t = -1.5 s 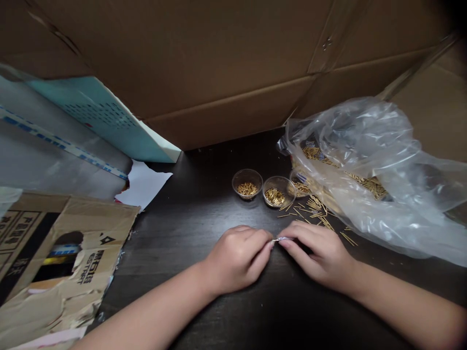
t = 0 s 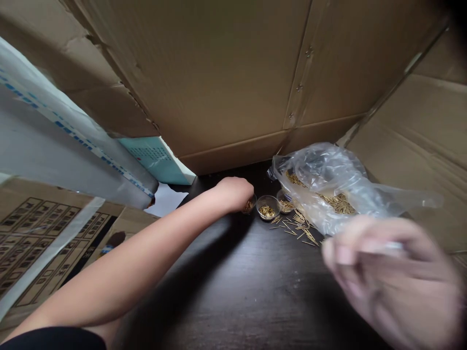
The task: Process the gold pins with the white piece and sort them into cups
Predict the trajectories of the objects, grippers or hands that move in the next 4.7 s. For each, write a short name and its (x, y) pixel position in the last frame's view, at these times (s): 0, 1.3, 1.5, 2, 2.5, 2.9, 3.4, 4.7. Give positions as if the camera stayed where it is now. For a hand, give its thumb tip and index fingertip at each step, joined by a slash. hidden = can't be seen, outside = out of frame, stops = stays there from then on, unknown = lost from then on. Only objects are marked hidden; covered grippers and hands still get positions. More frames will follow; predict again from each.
small white folded piece: hidden (236, 200) (255, 235) (258, 234) (261, 234) (263, 239) (259, 241) (258, 242)
small white folded piece: hidden (292, 243) (292, 246) (288, 246) (292, 233) (288, 233) (287, 238) (278, 237)
thin gold pin: hidden (285, 241) (284, 242) (281, 243) (284, 234) (279, 236) (278, 237) (273, 236)
left hand: (245, 206)/(245, 206) (260, 197)/(260, 200) (276, 229)/(276, 234) (279, 237)/(280, 244) (267, 233)/(274, 226) (274, 238)/(277, 241) (273, 237)/(274, 245) (271, 236)/(277, 248)

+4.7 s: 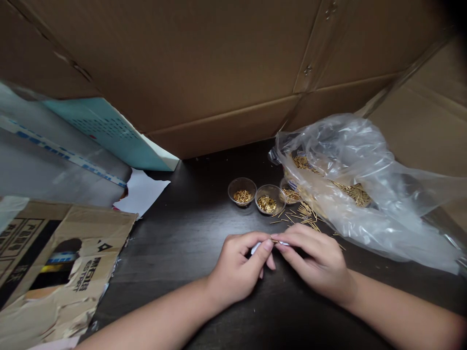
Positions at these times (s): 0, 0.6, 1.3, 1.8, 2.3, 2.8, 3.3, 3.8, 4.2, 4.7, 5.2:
small white folded piece: (256, 248) (266, 238) (272, 239) (267, 238) (265, 239) (264, 245) (257, 244) (257, 246) stops
small white folded piece: (284, 243) (292, 237) (291, 237) (289, 238) (287, 235) (290, 239) (288, 238) (281, 240) (283, 240) (278, 244) (277, 245)
thin gold pin: (276, 241) (281, 239) (280, 237) (277, 236) (276, 236) (278, 242) (273, 242) (270, 246) stops
left hand: (274, 242)/(280, 254) (272, 235)/(270, 233) (280, 239)/(270, 239) (273, 240)/(274, 238) (272, 240)/(273, 244) (275, 244)/(275, 251) (267, 244)/(265, 253) (267, 247)/(266, 255) (266, 247)/(265, 254) stops
right hand: (281, 245)/(271, 240) (286, 238)/(282, 240) (285, 240)/(282, 241) (282, 240)/(278, 240) (282, 237)/(277, 237) (283, 239)/(284, 247) (278, 238)/(281, 248) (273, 243)/(277, 251) (273, 242)/(278, 251) (275, 246)/(274, 254) (274, 247)/(273, 255)

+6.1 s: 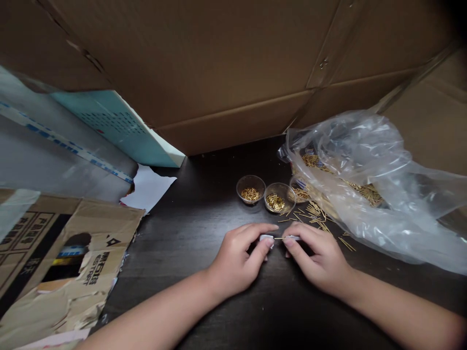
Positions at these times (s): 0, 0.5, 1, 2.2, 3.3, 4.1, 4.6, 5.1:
small white folded piece: (266, 239) (258, 238) (257, 238) (258, 239) (258, 240) (259, 241) (255, 242) (261, 249)
small white folded piece: (292, 238) (288, 238) (290, 237) outside hidden hidden hidden hidden
thin gold pin: (278, 238) (276, 237) (276, 236) (447, 184) hidden hidden hidden hidden
left hand: (270, 240)/(277, 231) (270, 237)/(276, 239) (268, 236)/(271, 239) (268, 238)/(270, 242) (268, 240)/(272, 243) (271, 243)/(277, 242) (267, 241)/(272, 239) (274, 247)/(280, 248)
right hand: (286, 239)/(284, 246) (281, 240)/(276, 242) (283, 239)/(278, 242) outside/(461, 200) (289, 192)/(294, 186) (312, 189)/(312, 196) (295, 246)/(282, 240) (284, 250)/(274, 246)

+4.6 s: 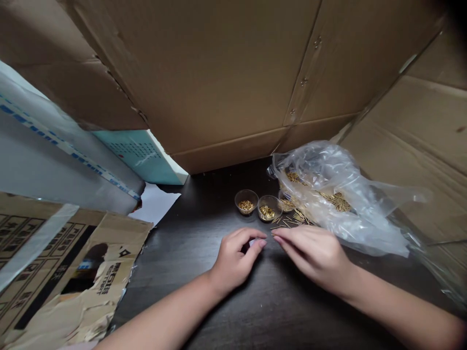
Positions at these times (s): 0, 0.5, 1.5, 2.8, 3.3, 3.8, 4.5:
left hand: (263, 241)/(266, 240) (269, 246)/(273, 246) (271, 245)/(273, 246) (268, 238)/(268, 241) (269, 241)/(268, 244) (275, 241)/(275, 248) (271, 243)/(273, 246)
right hand: (283, 241)/(274, 236) (277, 248)/(269, 246) (280, 245)/(275, 244) unknown

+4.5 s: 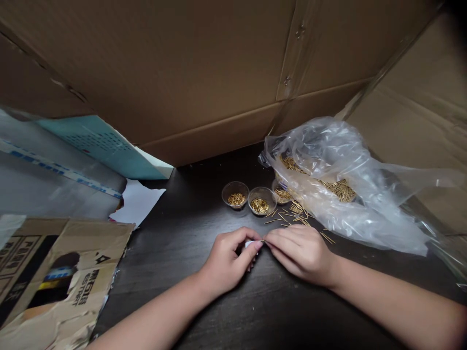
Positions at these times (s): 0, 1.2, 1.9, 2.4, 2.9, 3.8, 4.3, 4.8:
right hand: (272, 245)/(263, 243) (270, 245)/(264, 239) (273, 241)/(261, 235) (273, 242)/(267, 246) (267, 246)/(265, 237) (269, 245)/(265, 246) (270, 245)/(262, 245) (269, 248)/(265, 254)

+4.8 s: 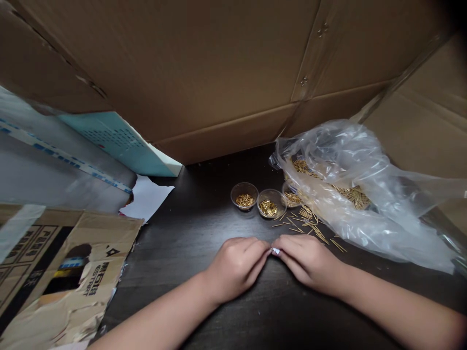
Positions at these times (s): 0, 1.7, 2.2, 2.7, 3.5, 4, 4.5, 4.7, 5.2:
small white folded piece: (276, 251) (283, 243) (281, 245) (283, 244) (283, 246) (288, 244) (297, 248) (297, 251) (297, 253)
thin gold pin: (271, 249) (277, 243) (276, 243) (278, 243) (277, 245) (281, 243) (287, 243) (287, 244) (287, 247)
right hand: (277, 251)/(273, 257) (287, 246)/(280, 250) (285, 247)/(278, 250) (287, 246)/(279, 249) (287, 247)/(278, 249) (291, 245)/(280, 246) (294, 249)/(287, 245) (291, 251)/(284, 247) (291, 252)/(284, 250)

